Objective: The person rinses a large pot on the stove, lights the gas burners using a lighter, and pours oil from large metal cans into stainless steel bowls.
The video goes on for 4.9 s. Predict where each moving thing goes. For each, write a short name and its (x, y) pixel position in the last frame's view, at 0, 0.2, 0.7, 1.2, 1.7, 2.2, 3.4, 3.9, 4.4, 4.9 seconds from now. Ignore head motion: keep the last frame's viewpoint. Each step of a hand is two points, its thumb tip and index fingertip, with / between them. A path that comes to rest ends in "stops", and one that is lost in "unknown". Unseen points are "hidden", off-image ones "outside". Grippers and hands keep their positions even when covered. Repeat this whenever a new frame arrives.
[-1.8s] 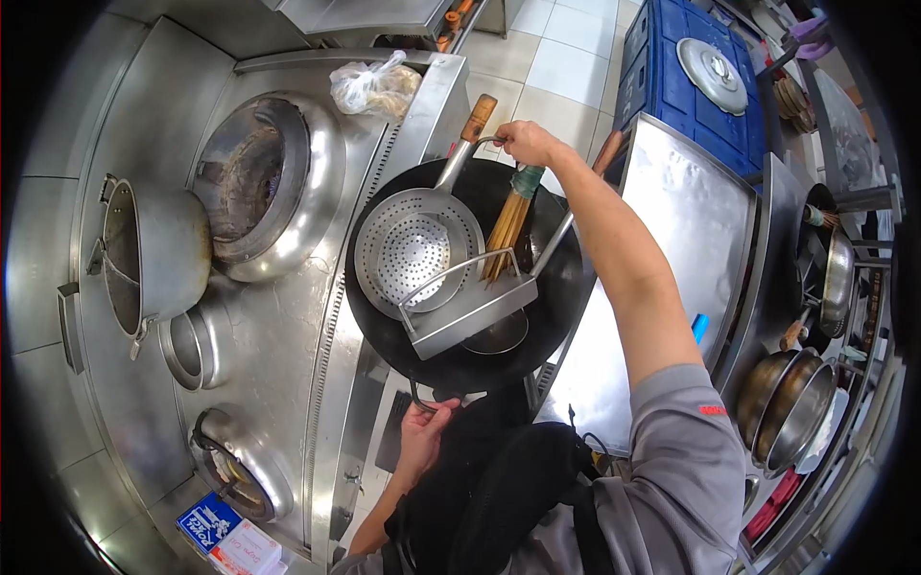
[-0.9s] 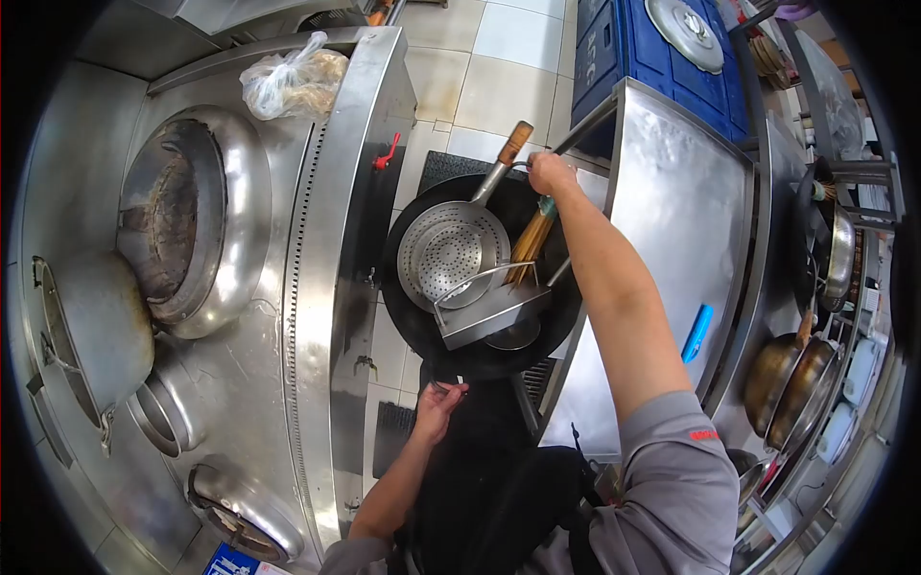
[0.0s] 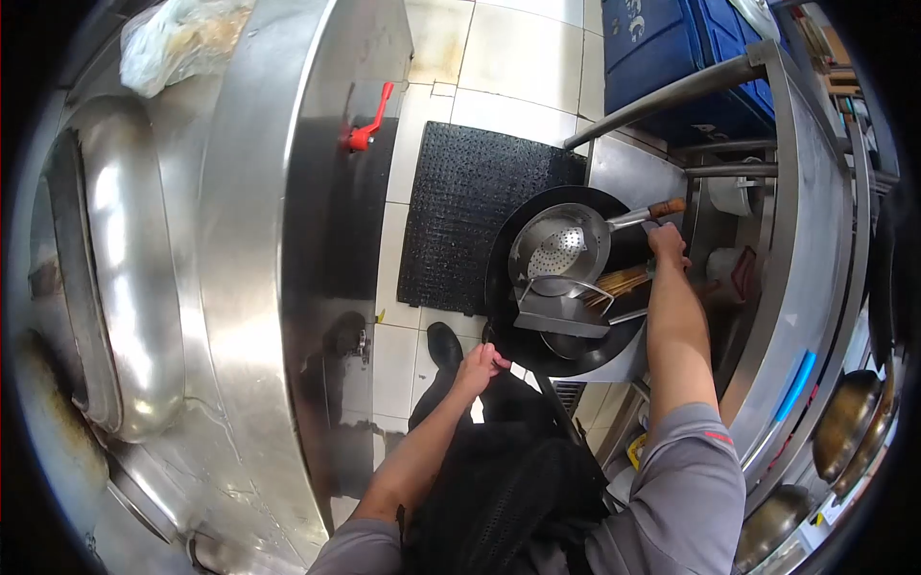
black wok with utensils: (570, 280) (580, 279) (638, 272) (638, 272) (638, 272) (638, 272) (638, 272) (638, 272) hidden hidden
blue long-neck lighter: (789, 398) (789, 398) (789, 398) (789, 398) (799, 373) hidden outside outside outside outside
gold tin can: outside outside outside outside outside outside outside outside outside (165, 536)
left hand: (490, 343)/(499, 356) (507, 343)/(515, 356) (596, 367)/(591, 345) (512, 440)/(513, 421) outside outside outside outside outside outside
right hand: (656, 227)/(665, 224) (657, 227)/(671, 224) (528, 197)/(525, 191) (850, 376)/(882, 321) (789, 353)/(801, 342) (793, 391)/(800, 352) outside outside outside (176, 555)/(175, 550)

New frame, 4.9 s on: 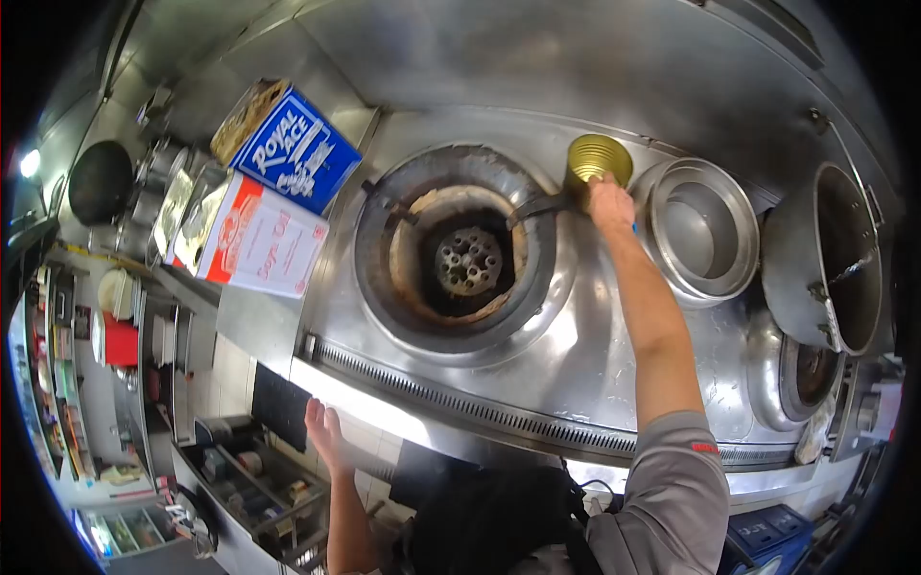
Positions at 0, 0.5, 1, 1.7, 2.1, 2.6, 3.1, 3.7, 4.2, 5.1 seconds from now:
blue long-neck lighter: (636, 361) (628, 387) (560, 570) (536, 482) (516, 476) (488, 474) (455, 341) (454, 283) stops
left hand: (328, 413)/(313, 401) (376, 446)/(375, 442) (397, 447)/(401, 444) (400, 369)/(409, 374) (410, 369)/(419, 372) (394, 418)/(399, 410) (399, 412)/(401, 406) (393, 411)/(399, 402) (399, 411)/(401, 404) (403, 412)/(402, 405)
right hand: (599, 192)/(596, 188) (635, 311)/(635, 286) (640, 535)/(665, 516) (578, 498)/(605, 475) (560, 490)/(590, 468) (528, 476)/(552, 457) (473, 357)/(487, 339) (461, 288)/(473, 278) stops

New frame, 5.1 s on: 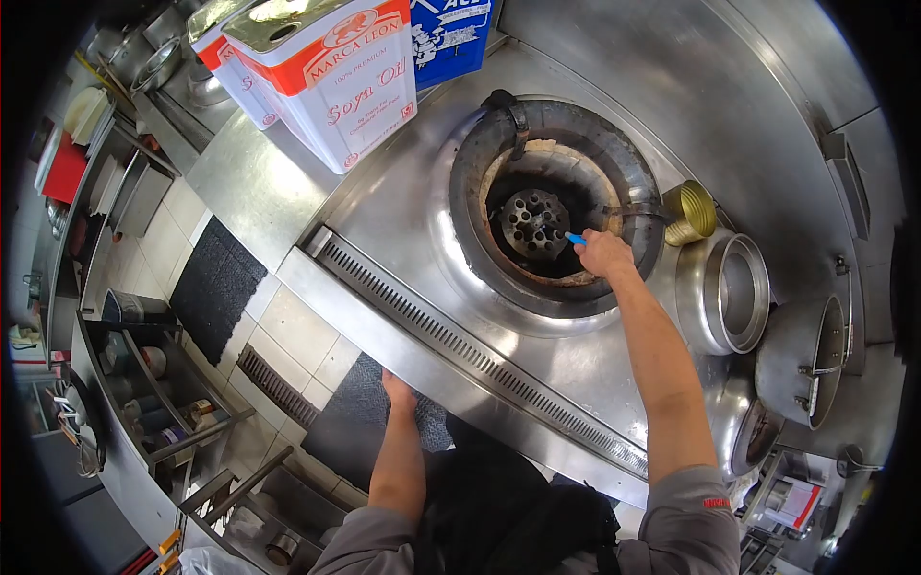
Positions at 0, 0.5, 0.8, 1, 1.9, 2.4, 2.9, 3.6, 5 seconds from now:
blue long-neck lighter: (573, 237) (567, 241) (570, 239) (583, 235) (573, 245) (591, 244) (575, 246) (576, 238) (635, 246)
right hand: (580, 248)/(588, 243) (577, 250)/(583, 243) (578, 248)/(586, 241) (590, 245)/(597, 239) (582, 254)/(589, 246) (598, 256)/(606, 249) (581, 255)/(589, 249) (582, 249)/(589, 242) (641, 265)/(647, 245)

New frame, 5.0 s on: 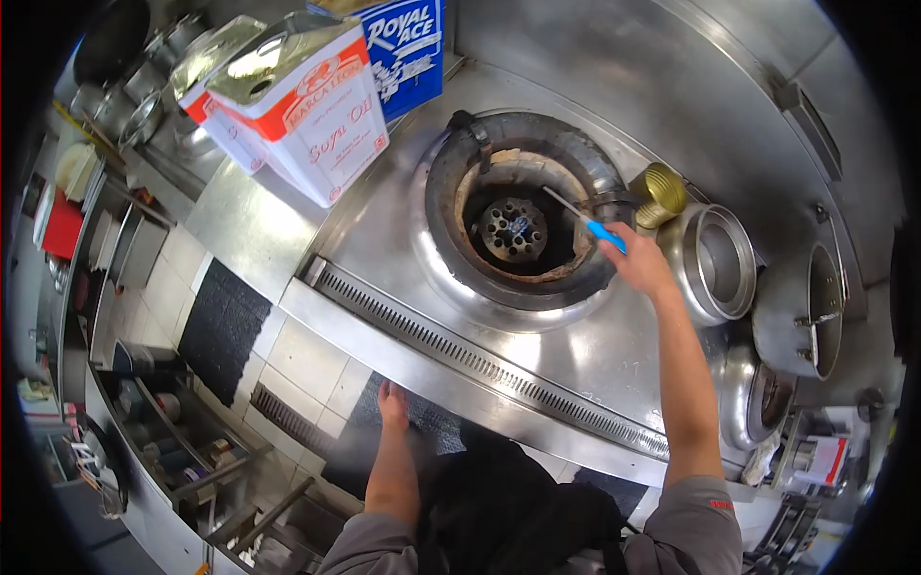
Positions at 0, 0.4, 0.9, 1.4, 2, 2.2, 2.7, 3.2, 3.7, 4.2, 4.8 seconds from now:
blue long-neck lighter: (597, 230) (689, 425) (531, 566) outside hidden hidden hidden (267, 391) (163, 227) (168, 141) (177, 89)
gold tin can: hidden hidden hidden hidden hidden hidden hidden (193, 105) (193, 105) (198, 90) (205, 79)
left hand: (394, 380)/(390, 377) (364, 406)/(363, 400) (340, 424)/(339, 418) (424, 446)/(422, 435) (457, 468)/(453, 453) (421, 458)/(415, 442) (281, 457)/(283, 452) (193, 386)/(187, 377) (121, 202)/(111, 192) (196, 102)/(194, 77) (199, 91)/(207, 59)
right hand: (604, 245)/(609, 227) (679, 444)/(705, 425) (518, 573)/outside outside outside (540, 563)/(536, 566) (503, 506)/(513, 504) (272, 417)/(276, 394) (161, 244)/(167, 227) (157, 156)/(168, 146) (168, 101)/(174, 95)

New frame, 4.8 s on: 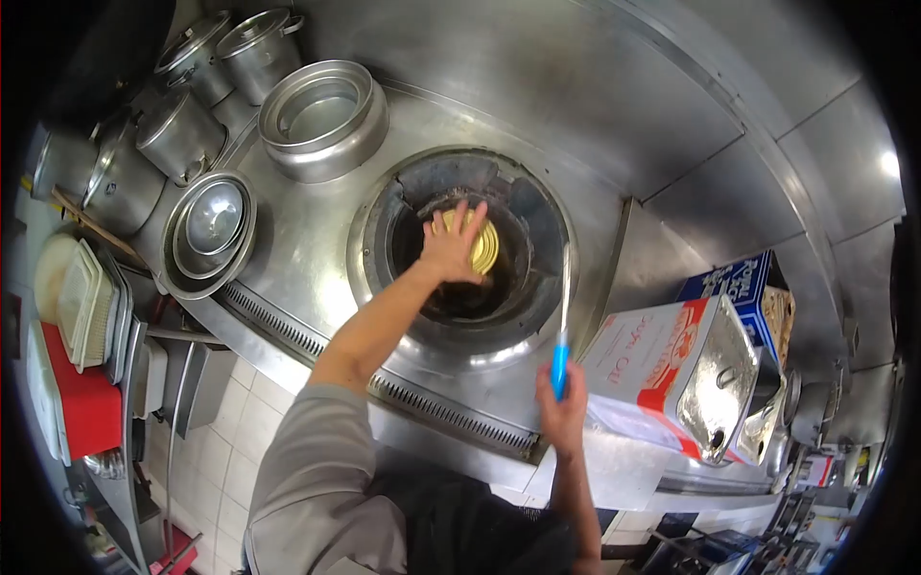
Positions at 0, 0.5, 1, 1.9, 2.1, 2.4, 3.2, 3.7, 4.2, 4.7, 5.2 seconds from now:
blue long-neck lighter: (560, 354) (617, 213) (612, 210) (528, 355) (499, 380) (486, 378) (481, 380) (497, 374) (481, 292) (471, 289) (471, 293)
gold tin can: (472, 244) (542, 191) (611, 226) (604, 222) stops
left hand: (477, 280)/(484, 205) (513, 197)/(434, 136) (271, 420)/(256, 416) (350, 432)/(352, 433) (359, 416)/(363, 418) (347, 387)/(356, 392) (355, 371)/(362, 378) (353, 408)/(353, 401) stops
right hand: (541, 378)/(553, 364) (579, 223)/(595, 219) (602, 228)/(613, 219) (504, 365)/(523, 350) (480, 388)/(499, 374) (472, 384)/(489, 369) (471, 382)/(485, 367) (490, 400)/(511, 378) (487, 300)/(500, 292) (478, 296)/(489, 289) (479, 299)/(489, 293)

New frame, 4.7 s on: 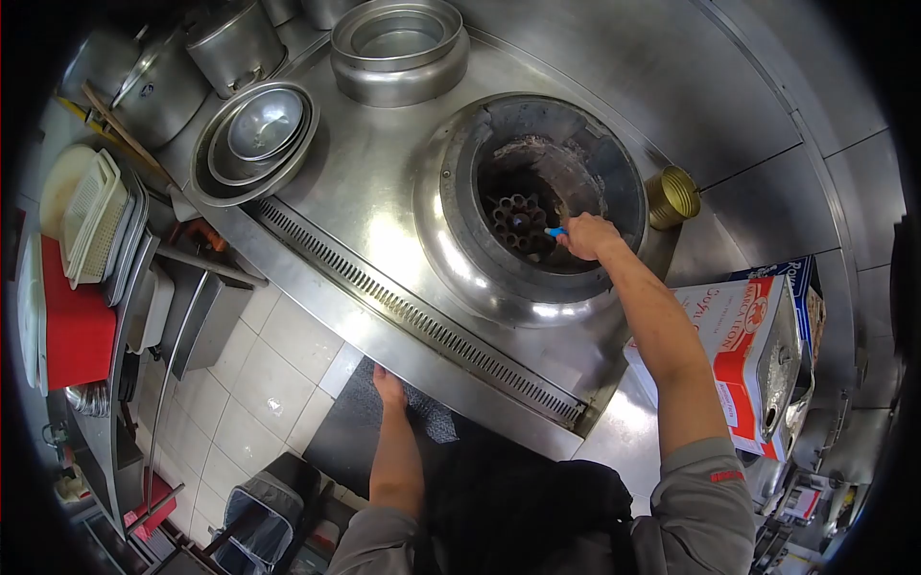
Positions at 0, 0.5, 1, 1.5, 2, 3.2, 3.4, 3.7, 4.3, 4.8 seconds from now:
blue long-neck lighter: (554, 231) (554, 236) (555, 237) (553, 236) (577, 223) (597, 229) (617, 353) (602, 531) outside hidden
left hand: (390, 360)/(389, 350) (390, 358)/(387, 349) (389, 358)/(386, 350) (387, 357)/(385, 351) (391, 361)/(386, 350) (381, 361)/(380, 355) (379, 376)/(375, 371) (360, 391)/(355, 385) (518, 482)/(513, 474) (609, 525)/(605, 519)
right hand: (563, 239)/(571, 236) (563, 242)/(571, 239) (564, 243)/(570, 239) (562, 243)/(570, 237) (583, 230)/(590, 223) (600, 249)/(608, 231) (616, 379)/(634, 348) (589, 542)/(612, 532) outside unknown

